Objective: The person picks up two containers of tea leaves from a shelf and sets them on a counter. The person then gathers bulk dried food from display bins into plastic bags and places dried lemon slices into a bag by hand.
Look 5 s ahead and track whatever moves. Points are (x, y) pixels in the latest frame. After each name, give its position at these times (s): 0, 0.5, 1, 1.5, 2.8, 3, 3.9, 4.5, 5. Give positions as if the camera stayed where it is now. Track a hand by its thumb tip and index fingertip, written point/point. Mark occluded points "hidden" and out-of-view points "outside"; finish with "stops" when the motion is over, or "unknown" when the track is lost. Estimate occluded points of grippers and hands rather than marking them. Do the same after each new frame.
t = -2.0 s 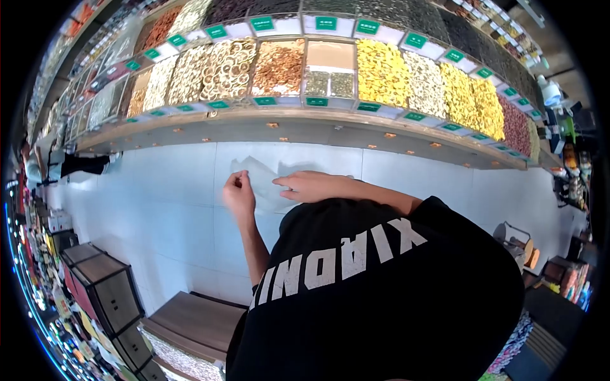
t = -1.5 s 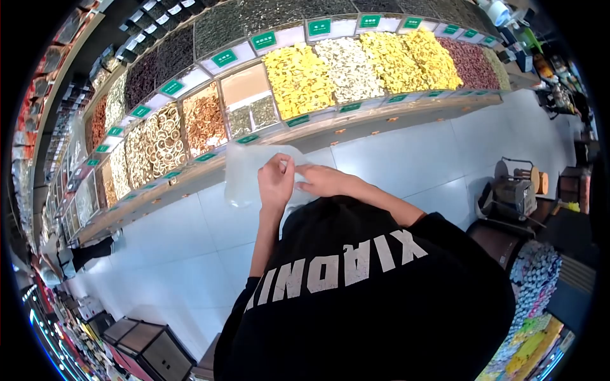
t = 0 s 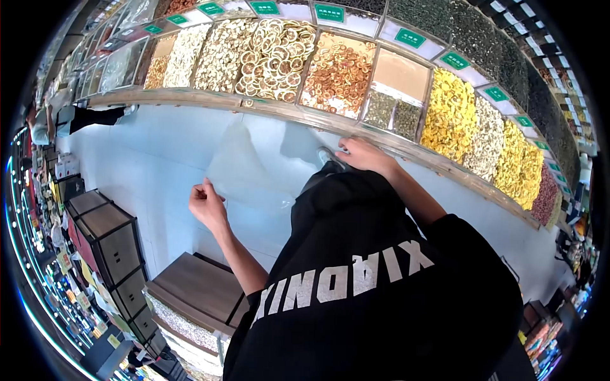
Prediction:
clear plastic bag: (243, 171) (228, 181) (214, 151) (195, 99) (211, 78) (212, 80) (219, 87) stops
left hand: (205, 179)/(213, 192) (179, 184)/(188, 197) (148, 148)/(157, 162) (180, 98)/(178, 112) (201, 79)/(188, 90) (202, 82)/(190, 93) (212, 91)/(202, 102) stops
right hand: (338, 153)/(345, 148) (307, 121)/(312, 118) (305, 89)/(308, 88) (289, 81)/(302, 77) (289, 83)/(298, 79) (286, 80)/(291, 80) (280, 82)/(288, 74) (282, 76)/(288, 64) (274, 70)/(282, 63)

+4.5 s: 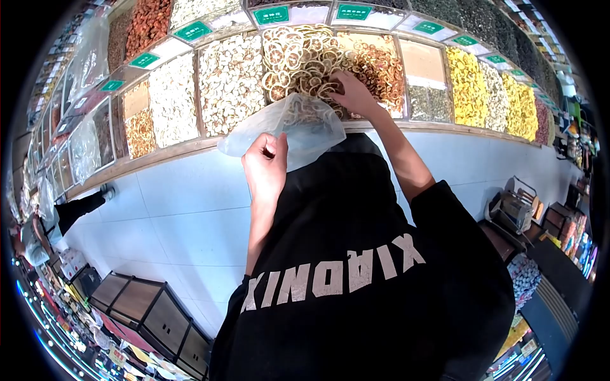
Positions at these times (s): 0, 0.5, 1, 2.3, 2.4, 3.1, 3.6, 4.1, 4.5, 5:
clear plastic bag: (291, 130) (288, 132) (285, 138) (296, 145) (301, 145) (290, 152) (243, 154) (239, 153) (262, 153) (254, 154)
small bunch of dried lemon slices: (331, 87) (336, 87) (318, 83) (295, 146) (298, 147) (287, 149) hidden hidden hidden hidden
small bunch of dried lemon slices: hidden hidden hidden hidden hidden hidden (262, 84) (278, 76) (299, 76) (268, 146)
left hand: (283, 137)/(276, 155) (282, 140)/(275, 157) (277, 144)/(277, 163) (263, 156)/(266, 173) (266, 162)/(269, 179) (258, 176)/(265, 193) (237, 167)/(236, 183) (232, 160)/(231, 174) (237, 152)/(241, 166) (232, 149)/(237, 167)
right hand: (330, 95)/(331, 79) (336, 94)/(339, 82) (312, 93)/(315, 78) (298, 96)/(300, 92) (294, 82)/(296, 75) (278, 94)/(276, 89) (271, 95)/(265, 86) (278, 79)/(283, 70) (304, 79)/(308, 80) (277, 146)/(279, 134)

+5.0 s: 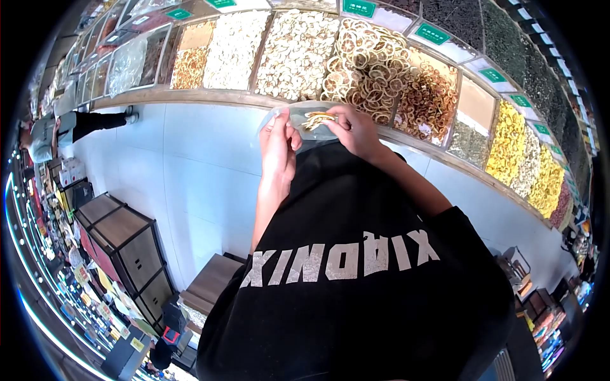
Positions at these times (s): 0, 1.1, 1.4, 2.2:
clear plastic bag: (303, 122) (320, 115) (340, 102) (331, 108)
small bunch of dried lemon slices: (317, 120) (322, 111) (329, 104) (322, 107)
left hand: (284, 108)/(283, 127) (285, 95)/(282, 114) (299, 88)/(295, 104) (300, 92)/(297, 107)
right hand: (325, 123)/(331, 114) (336, 115)/(335, 111) (364, 57)/(374, 50) (368, 67)/(373, 68)

